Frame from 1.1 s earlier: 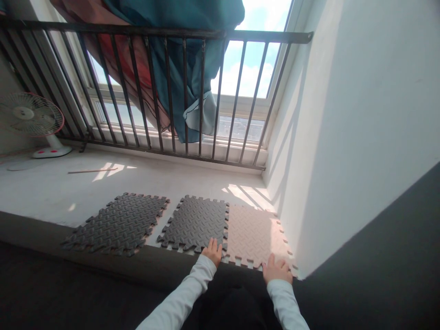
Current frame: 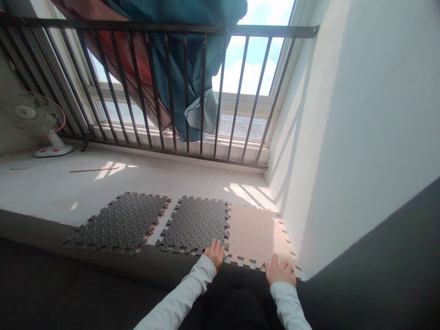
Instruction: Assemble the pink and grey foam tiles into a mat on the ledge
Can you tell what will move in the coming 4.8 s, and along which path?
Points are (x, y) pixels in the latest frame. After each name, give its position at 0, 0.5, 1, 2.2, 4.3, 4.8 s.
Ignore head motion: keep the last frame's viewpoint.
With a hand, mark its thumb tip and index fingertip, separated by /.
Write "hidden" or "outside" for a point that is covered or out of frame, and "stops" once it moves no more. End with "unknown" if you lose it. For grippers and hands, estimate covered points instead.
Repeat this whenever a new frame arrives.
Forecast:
left hand: (219, 252)/(224, 248) (219, 256)/(224, 252) (183, 231)/(171, 224) (182, 233)/(173, 222) unknown
right hand: (269, 262)/(275, 256) (268, 262)/(275, 256) (242, 247)/(242, 238) (230, 240)/(228, 234) (225, 231)/(228, 222) (225, 225)/(228, 219)

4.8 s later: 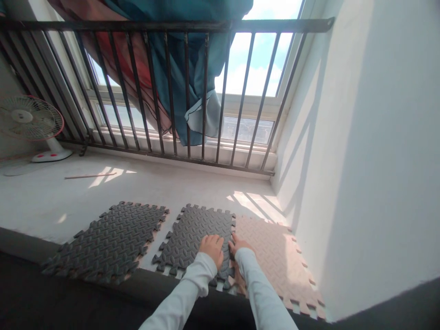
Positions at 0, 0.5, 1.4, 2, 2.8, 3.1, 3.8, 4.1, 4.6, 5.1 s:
left hand: (222, 253)/(224, 239) (231, 246)/(234, 229) (233, 239)/(237, 227) (209, 229)/(200, 218) (192, 230)/(180, 220) (194, 232)/(183, 219) (230, 281)/(231, 253) (230, 282)/(231, 253) unknown
right hand: (229, 242)/(232, 233) (232, 240)/(232, 233) (234, 241)/(233, 234) (234, 243)/(236, 234) (241, 252)/(247, 241) (240, 250)/(246, 241) (234, 267)/(230, 259) (236, 272)/(234, 257) (236, 278)/(233, 255) (234, 283)/(233, 256)

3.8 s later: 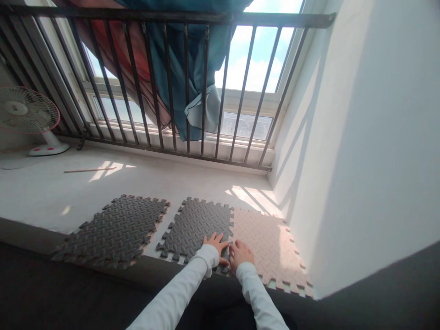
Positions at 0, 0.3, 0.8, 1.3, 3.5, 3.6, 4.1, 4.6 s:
right hand: (232, 255)/(228, 248) (234, 260)/(232, 246) (233, 265)/(231, 245) (232, 270)/(231, 245) (230, 230)/(230, 219) (230, 228)/(230, 218) (232, 220)/(232, 210) (238, 227)/(237, 216)

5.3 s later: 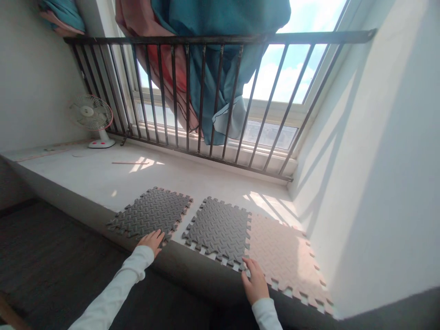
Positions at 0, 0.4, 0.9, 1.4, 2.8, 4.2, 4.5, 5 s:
grey foam tile: (153, 214) (152, 209) (179, 186) (244, 222) (274, 205) stops
left hand: (156, 249)/(163, 234) (157, 228)/(162, 225) (190, 181)/(189, 178) (261, 261)/(266, 255) (248, 211)/(254, 206) (249, 212)/(252, 211) (249, 212)/(251, 212) (259, 222)/(255, 213)
right hand: (245, 273)/(239, 259) (246, 280)/(240, 268) (243, 279)/(237, 270) unknown

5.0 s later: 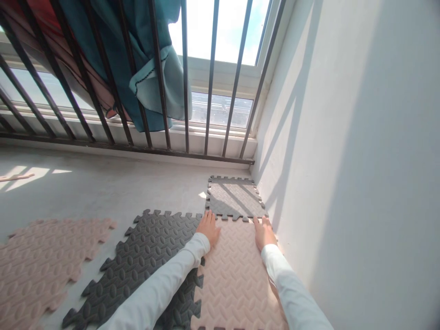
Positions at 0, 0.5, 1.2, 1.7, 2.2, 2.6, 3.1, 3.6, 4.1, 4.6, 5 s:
left hand: (219, 227)/(214, 214) (218, 231)/(215, 216) (230, 230)/(225, 215) (232, 231)/(227, 216) unknown
right hand: (264, 229)/(255, 218) (259, 228)/(253, 218) (256, 227)/(248, 217) (251, 227)/(243, 219) (263, 227)/(263, 218) (262, 226)/(258, 216) (261, 226)/(257, 218) (235, 230)/(234, 218) (244, 230)/(248, 219) (244, 237)/(247, 225) (191, 287)/(199, 261)

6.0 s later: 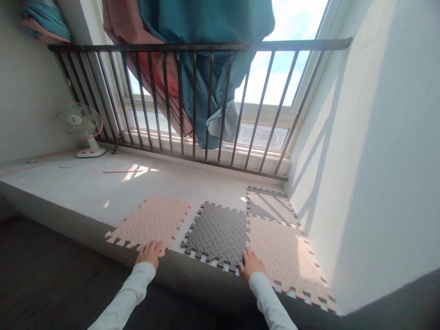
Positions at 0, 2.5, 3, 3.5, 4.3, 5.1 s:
pink foam tile: (152, 222) (228, 196) stops
left hand: (152, 259)/(160, 243) (243, 212)/(245, 210) (241, 212)/(243, 211) (242, 214)/(244, 211) (220, 215)/(221, 206) (224, 214)/(222, 208)

